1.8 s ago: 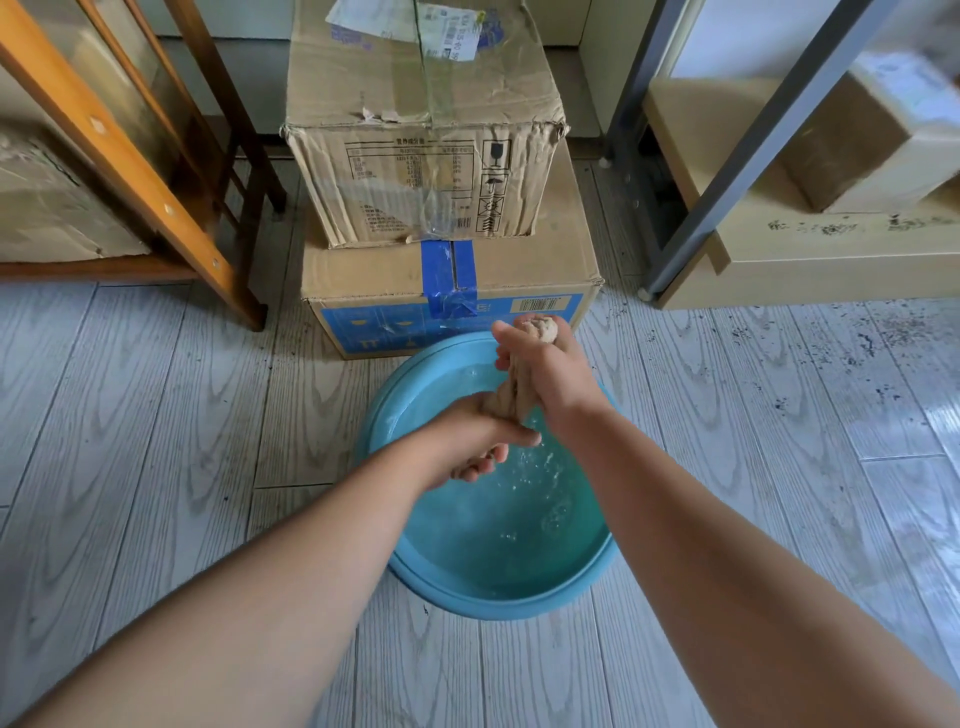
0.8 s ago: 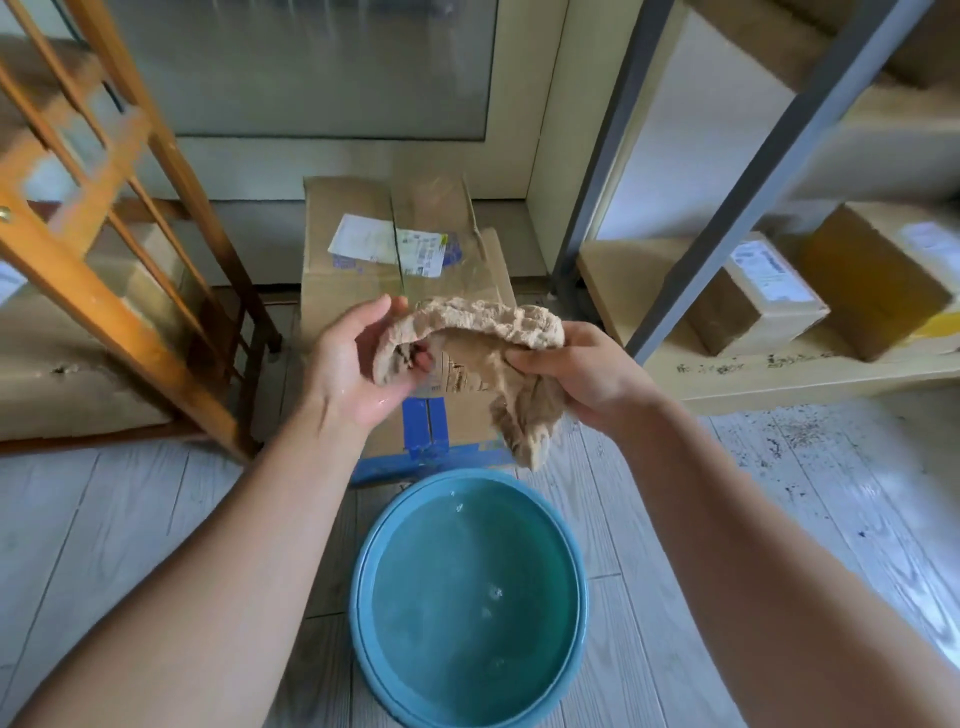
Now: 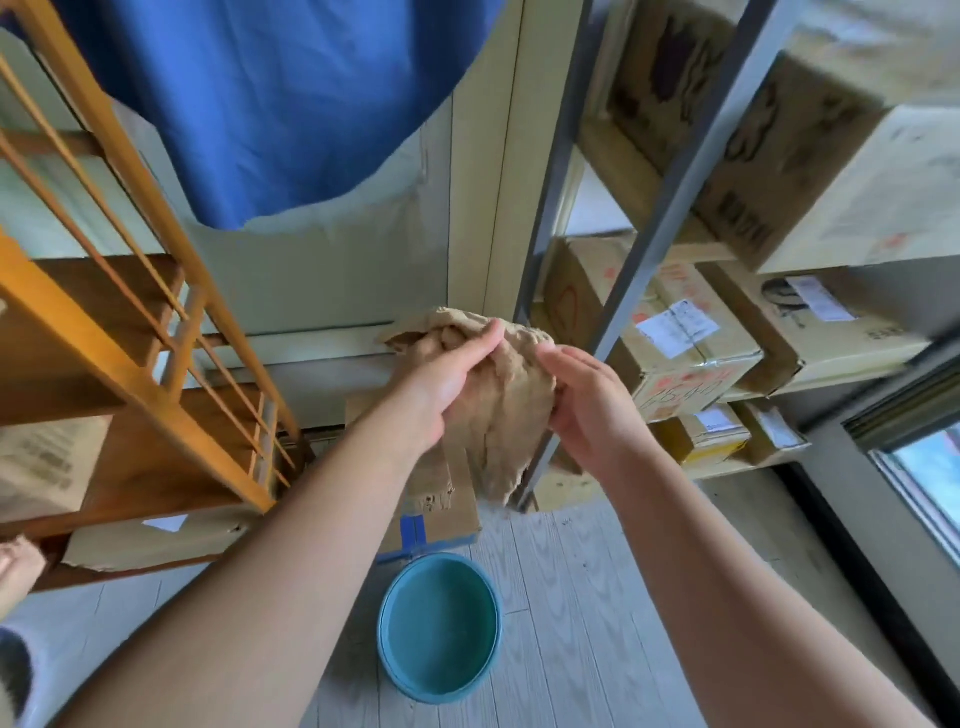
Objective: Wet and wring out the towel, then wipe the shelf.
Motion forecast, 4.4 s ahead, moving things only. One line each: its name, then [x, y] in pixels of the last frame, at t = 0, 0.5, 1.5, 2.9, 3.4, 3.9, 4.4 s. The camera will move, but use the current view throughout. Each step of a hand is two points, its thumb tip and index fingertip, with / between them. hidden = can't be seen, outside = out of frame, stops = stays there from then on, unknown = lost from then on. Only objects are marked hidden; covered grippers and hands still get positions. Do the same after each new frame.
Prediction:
beige towel: [495, 393] [665, 245] [784, 149] outside outside outside outside
left hand: [517, 329]/[500, 341] [633, 131]/[616, 154] [723, 29]/outside outside outside outside outside
right hand: [527, 350]/[508, 366] [773, 230]/[787, 193] [912, 181]/outside outside outside outside outside

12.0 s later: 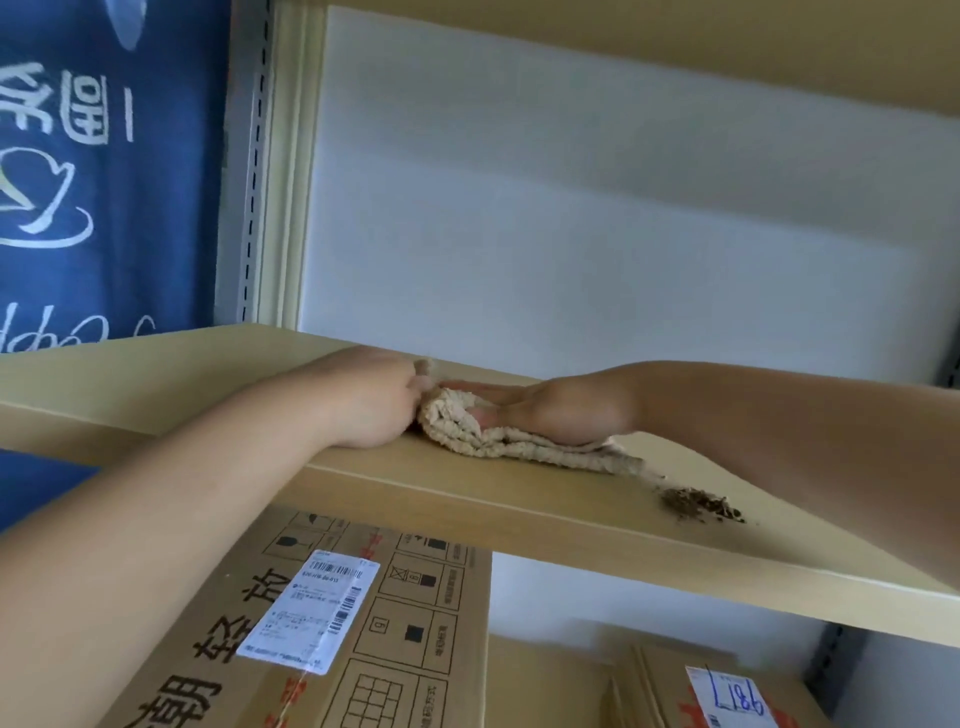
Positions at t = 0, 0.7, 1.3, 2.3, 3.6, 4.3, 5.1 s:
beige towel: [502, 438] [552, 392] [657, 441] [667, 534] [736, 541] [673, 567] [615, 550]
left hand: [417, 371]/[414, 411] [461, 396]/[457, 383] [518, 410]/[511, 406] [494, 409]/[484, 418] [500, 411]/[485, 427] [497, 410]/[492, 424] [484, 422]/[482, 435]
right hand: [450, 423]/[435, 405] [532, 374]/[525, 366] [640, 420]/[609, 397] [646, 504]/[656, 532] [686, 476]/[701, 521] [638, 516]/[651, 552] [573, 490]/[623, 548]

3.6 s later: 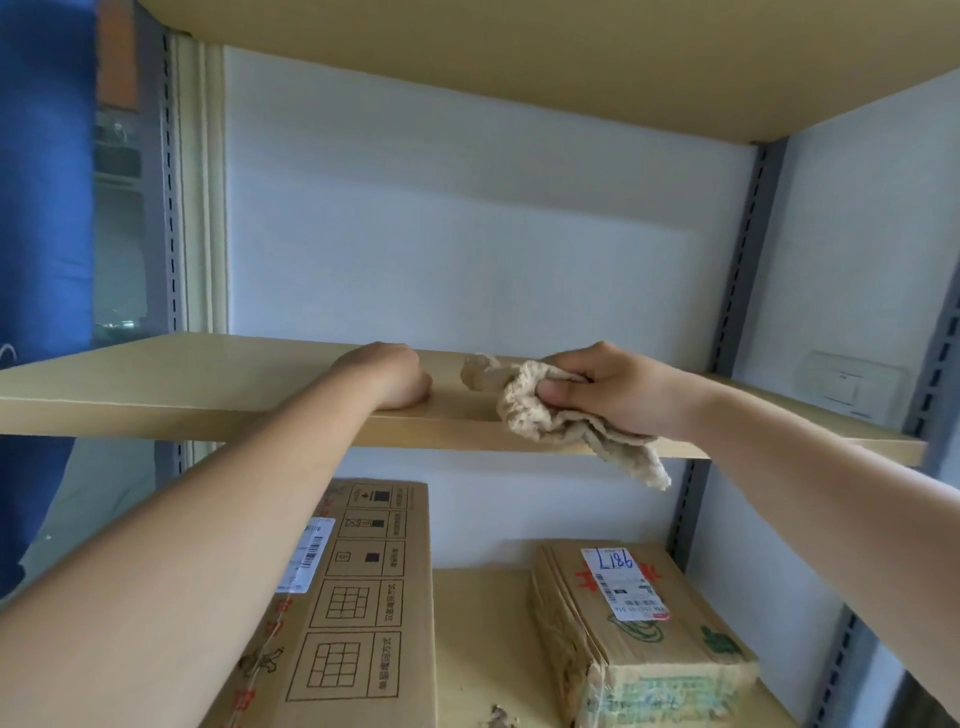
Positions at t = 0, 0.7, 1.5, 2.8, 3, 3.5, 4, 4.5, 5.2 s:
beige towel: [555, 417] [525, 441] [489, 435] [679, 391] [624, 390] [502, 408] [557, 400] [675, 386] [567, 377]
left hand: [415, 372]/[406, 387] [413, 372]/[411, 386] [405, 382]/[405, 394] [464, 361]/[454, 366] [454, 363]/[447, 366] [424, 340]/[414, 354] [521, 337]/[496, 358] [557, 372]/[538, 371] [562, 376]/[525, 373]
right hand: [526, 386]/[537, 411] [502, 414]/[514, 437] [463, 406]/[492, 431] [660, 373]/[645, 372] [603, 371]/[589, 370] [485, 382]/[463, 370] [529, 386]/[532, 409] [659, 371]/[649, 372] [554, 359]/[544, 362]

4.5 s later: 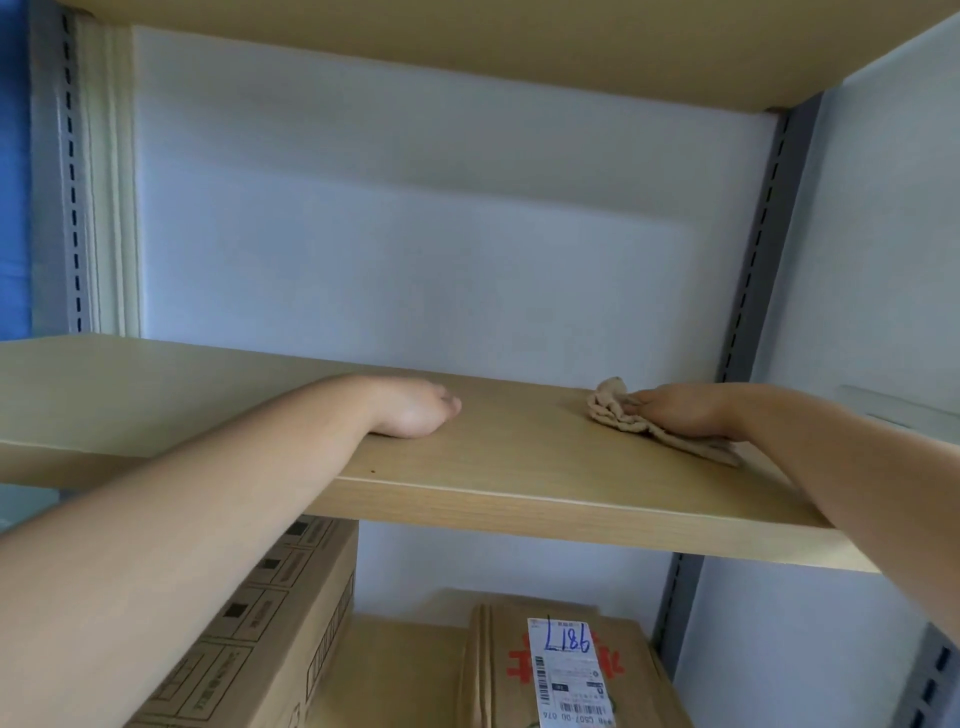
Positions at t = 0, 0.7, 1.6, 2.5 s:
beige towel: [642, 422] [506, 402] [583, 417] [677, 446]
left hand: [460, 397]/[454, 394] [471, 402]/[444, 395] [574, 434]/[549, 411] [572, 428]/[551, 416]
right hand: [616, 401]/[615, 401] [481, 379]/[485, 382] [569, 399]/[557, 390] [651, 419]/[644, 415]

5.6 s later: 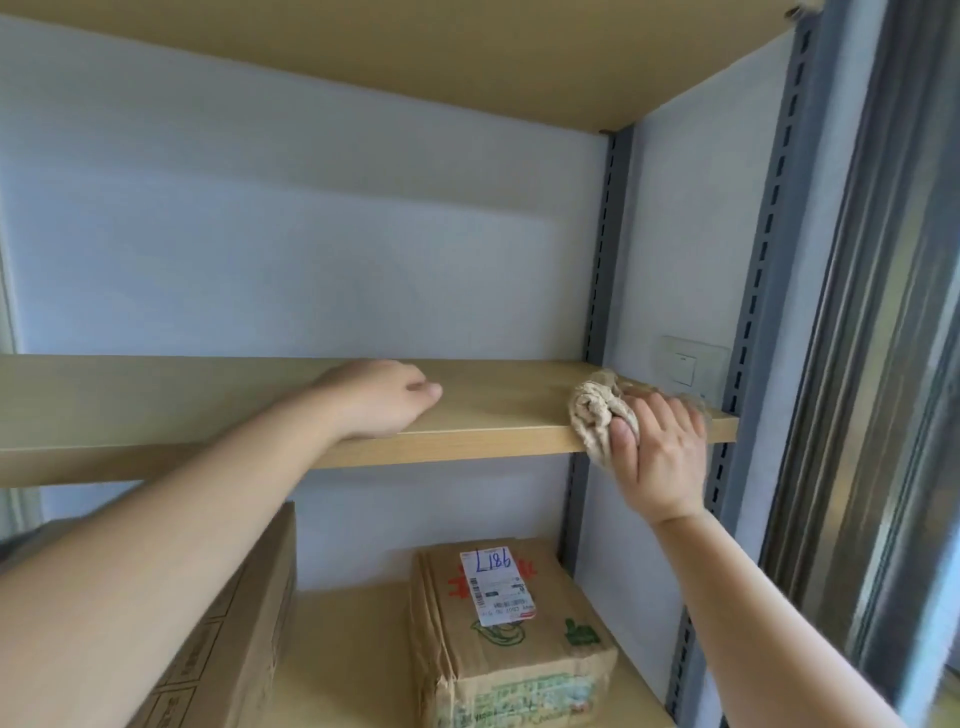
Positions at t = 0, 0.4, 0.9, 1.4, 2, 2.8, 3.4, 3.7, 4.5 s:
beige towel: [615, 413] [667, 411] [657, 411] [241, 420] outside outside outside outside outside
left hand: [438, 379]/[423, 387] [502, 397]/[496, 394] [400, 374]/[402, 380] [79, 402]/[111, 397] outside outside outside outside outside
right hand: [623, 403]/[625, 407] [677, 402]/[672, 408] [646, 410]/[651, 414] [197, 416]/[243, 426] outside outside outside outside outside

